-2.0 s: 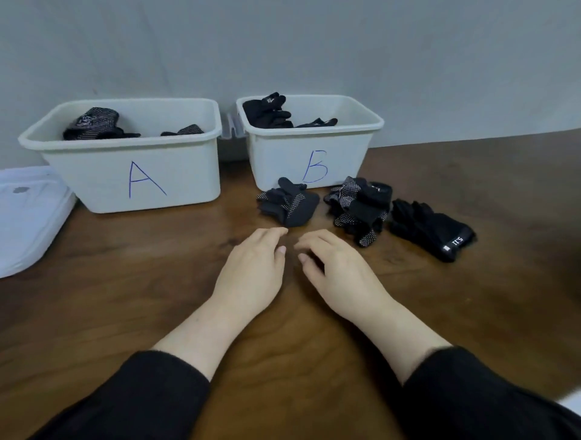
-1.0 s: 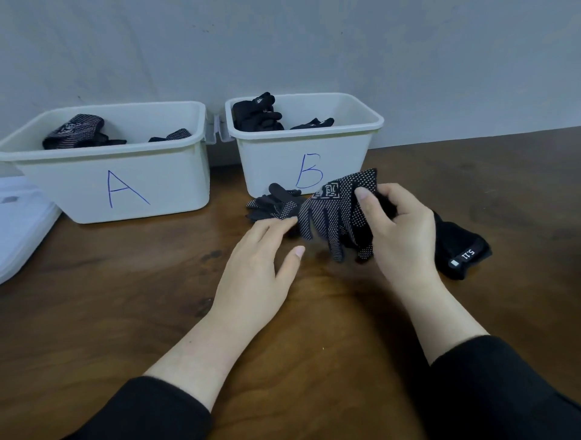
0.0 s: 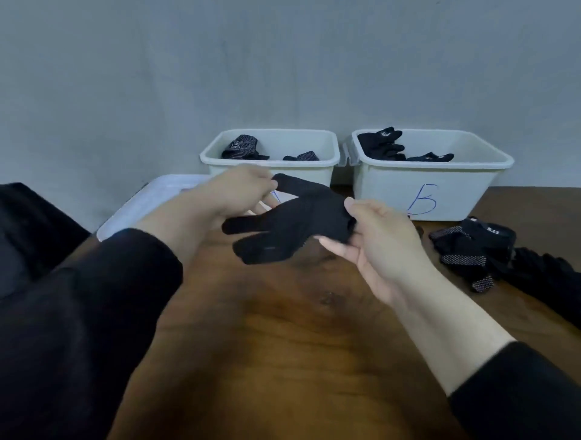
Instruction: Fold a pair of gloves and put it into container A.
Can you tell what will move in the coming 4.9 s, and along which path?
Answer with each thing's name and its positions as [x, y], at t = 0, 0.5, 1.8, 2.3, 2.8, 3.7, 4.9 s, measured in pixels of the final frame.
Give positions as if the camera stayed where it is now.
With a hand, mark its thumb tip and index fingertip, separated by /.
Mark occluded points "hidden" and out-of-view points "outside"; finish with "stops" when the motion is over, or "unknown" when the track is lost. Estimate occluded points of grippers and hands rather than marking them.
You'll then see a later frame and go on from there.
black dotted knit glove: [295, 220] [281, 258] [288, 245] stops
black dotted knit glove: [392, 229] [392, 229] [357, 245] [379, 261] [383, 252] [439, 209] [311, 219]
black dotted knit glove: [376, 227] [376, 227] [343, 249] [394, 250] stops
left hand: [273, 180]/[283, 189] [275, 269]/[268, 252] [324, 253]/[319, 224] [326, 257]/[321, 238] [330, 263]/[327, 247] [330, 270]/[328, 253] [241, 240]/[252, 241]
right hand: [347, 205]/[335, 210] [306, 295]/[300, 282] [375, 233]/[371, 229] [396, 234]/[395, 226] [386, 235]/[387, 246] [481, 186]/[473, 197] [313, 168]/[320, 166]

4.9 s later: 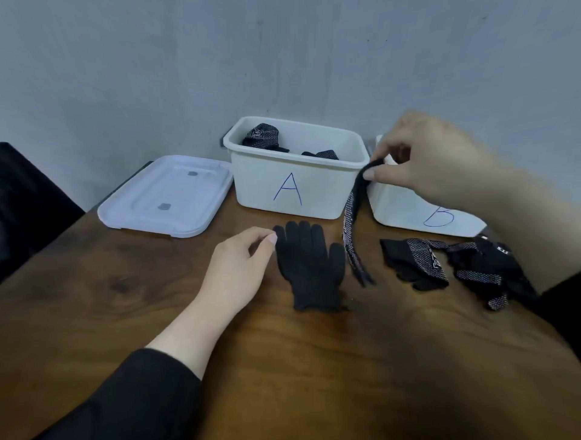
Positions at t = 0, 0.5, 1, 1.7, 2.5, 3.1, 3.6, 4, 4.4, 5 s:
black dotted knit glove: [310, 265] [310, 265] [310, 265] [310, 265] [310, 265] [313, 294] [316, 275] [312, 269] [311, 270] [308, 263]
black dotted knit glove: [354, 222] [334, 212] [308, 255] [311, 258] [308, 260] [314, 261] [316, 272] [312, 267] [311, 268] [308, 262]
left hand: [269, 235]/[278, 238] [266, 230]/[274, 231] [277, 246]/[279, 239] [291, 236]/[283, 236] [279, 224]/[276, 230] [317, 315]/[315, 282] [303, 273]/[309, 254] [306, 251]/[307, 240] [297, 282]/[305, 253] [295, 265]/[294, 267]
right hand: [364, 170]/[371, 169] [344, 153]/[339, 152] [308, 300]/[303, 273] [322, 299]/[314, 288] [328, 296]/[317, 286] [334, 289]/[330, 287] [331, 279]/[345, 296] [322, 260]/[331, 262] [325, 296]/[311, 258] [332, 270]/[320, 266]

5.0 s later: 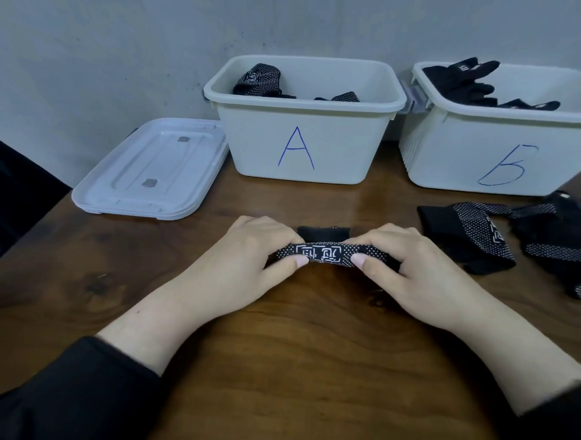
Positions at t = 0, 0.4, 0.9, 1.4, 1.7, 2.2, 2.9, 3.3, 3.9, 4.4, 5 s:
black dotted knit glove: [323, 250] [322, 244] [326, 248] [324, 241] [313, 237] [359, 95] [326, 100] [331, 107] [323, 77] hidden hidden
black dotted knit glove: [323, 248] [322, 242] [325, 246] [324, 239] [313, 235] [364, 98] [331, 103] [335, 109] [339, 98] stops
black dotted knit glove: [468, 235] [468, 235] [468, 235] [468, 235] [468, 235] [468, 235] [468, 235] [468, 235] [468, 235] [466, 226] [462, 261]
left hand: [306, 254]/[306, 253] [304, 233]/[310, 221] [310, 244]/[316, 228] [303, 230]/[301, 202] [292, 202]/[300, 197] [250, 108]/[262, 109] [277, 95]/[276, 103] [281, 97]/[277, 104] [334, 120]/[333, 118] [436, 252]/[431, 213] [455, 275]/[451, 258]
right hand: [355, 258]/[339, 252] [350, 234]/[339, 229] [330, 234]/[339, 237] [319, 238]/[317, 228] [319, 239]/[315, 228] [374, 91]/[373, 104] [344, 100]/[345, 76] [348, 122]/[339, 112] [383, 75]/[377, 92] [468, 259]/[459, 244] [475, 253]/[463, 251]

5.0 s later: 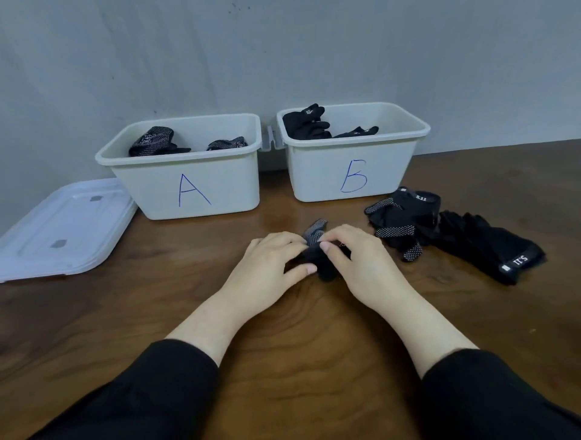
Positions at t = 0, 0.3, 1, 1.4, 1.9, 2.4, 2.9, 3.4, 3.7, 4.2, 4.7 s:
black dotted knit glove: [315, 252] [292, 209] [236, 267] [196, 298] stops
black dotted knit glove: [395, 229] [395, 229] [395, 229] [395, 229] [401, 221] [375, 254] [301, 247] [261, 239] [274, 233] [249, 209] [228, 256]
left hand: [314, 264]/[316, 252] [255, 182]/[261, 190] [233, 298]/[235, 289] [325, 299]/[321, 285] [352, 285]/[348, 271] [356, 266]/[338, 221] [278, 227]/[288, 223] [205, 230]/[221, 241] [157, 244]/[171, 273] [177, 251]/[186, 261] [183, 254]/[191, 247]
right hand: [325, 244]/[319, 245] [357, 217]/[350, 210] [265, 289]/[257, 266] [385, 239]/[386, 221] [431, 217]/[421, 217] [396, 224]/[379, 231] [328, 252]/[317, 248] [288, 215]/[276, 214] [242, 166]/[237, 161] [241, 156]/[231, 153] [229, 294]/[220, 273]

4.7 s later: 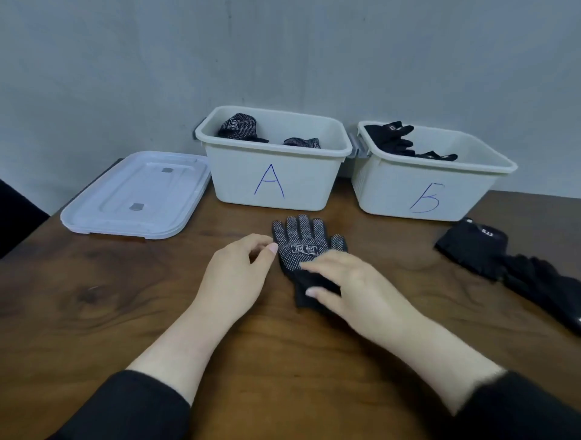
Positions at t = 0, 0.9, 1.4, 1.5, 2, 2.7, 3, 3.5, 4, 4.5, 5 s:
black dotted knit glove: [306, 299] [319, 297] [325, 271] [325, 270] [303, 261] [303, 259] [305, 253] [301, 254] [304, 258] [302, 212] [325, 93]
black dotted knit glove: [307, 252] [314, 259] [317, 256] [317, 266] [300, 261] [301, 260] [302, 254] [300, 255] [304, 258] [303, 211] [329, 95]
left hand: [270, 242]/[274, 237] [304, 288]/[306, 281] [305, 273]/[298, 278] [304, 268]/[292, 278] [283, 255]/[278, 222] [292, 288]/[297, 254] [287, 259]/[287, 261] [282, 249]/[291, 244] [291, 264]/[287, 234] [231, 197]/[232, 191] [238, 148]/[239, 137]
right hand: [310, 290]/[302, 268] [331, 300]/[324, 294] [335, 282]/[338, 285] [337, 279]/[344, 293] [313, 249]/[321, 250] [317, 276]/[306, 263] [320, 258]/[316, 262] [312, 244]/[303, 251] [297, 261]/[292, 253] [309, 218]/[311, 216] [335, 100]/[341, 97]

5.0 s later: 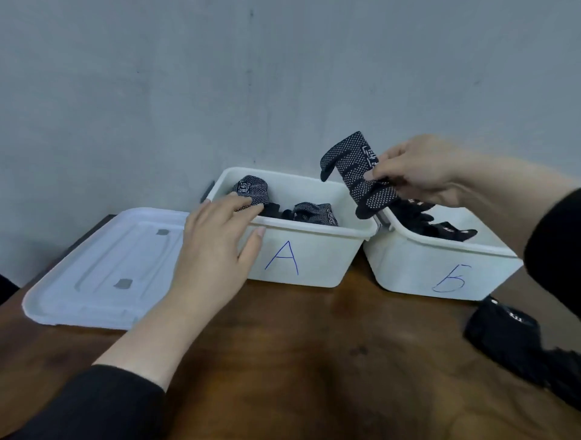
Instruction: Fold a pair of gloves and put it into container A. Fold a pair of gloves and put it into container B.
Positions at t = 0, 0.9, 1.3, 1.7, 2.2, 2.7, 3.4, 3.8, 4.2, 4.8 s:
black dotted knit glove: [360, 174] [320, 214] [323, 209] [323, 209] hidden hidden hidden hidden hidden hidden
black dotted knit glove: [360, 172] [321, 213] [326, 204] stops
black fingerless glove: [505, 336] [505, 336] [505, 336] [505, 336] [505, 336] [514, 331] [466, 360] [431, 385] [450, 397] [426, 388]
black fingerless glove: [563, 374] [563, 374] [563, 374] [563, 374] [563, 374] [563, 374] [563, 374] [563, 374] [539, 361] [531, 368]
left hand: [257, 226]/[255, 210] [275, 211]/[266, 220] [276, 204]/[268, 222] [336, 260]/[334, 257] [444, 378]/[431, 345] [451, 384]/[432, 349] [441, 370]/[441, 344] [428, 397]/[415, 372] [461, 415]/[426, 381] [422, 415]/[393, 404]
right hand: [364, 177]/[372, 175] [338, 219]/[331, 206] [333, 198]/[329, 192] [365, 237]/[380, 253] [473, 397]/[464, 375] [498, 358]/[490, 349] [463, 399]/[459, 406] [503, 414]/[482, 397] outside outside

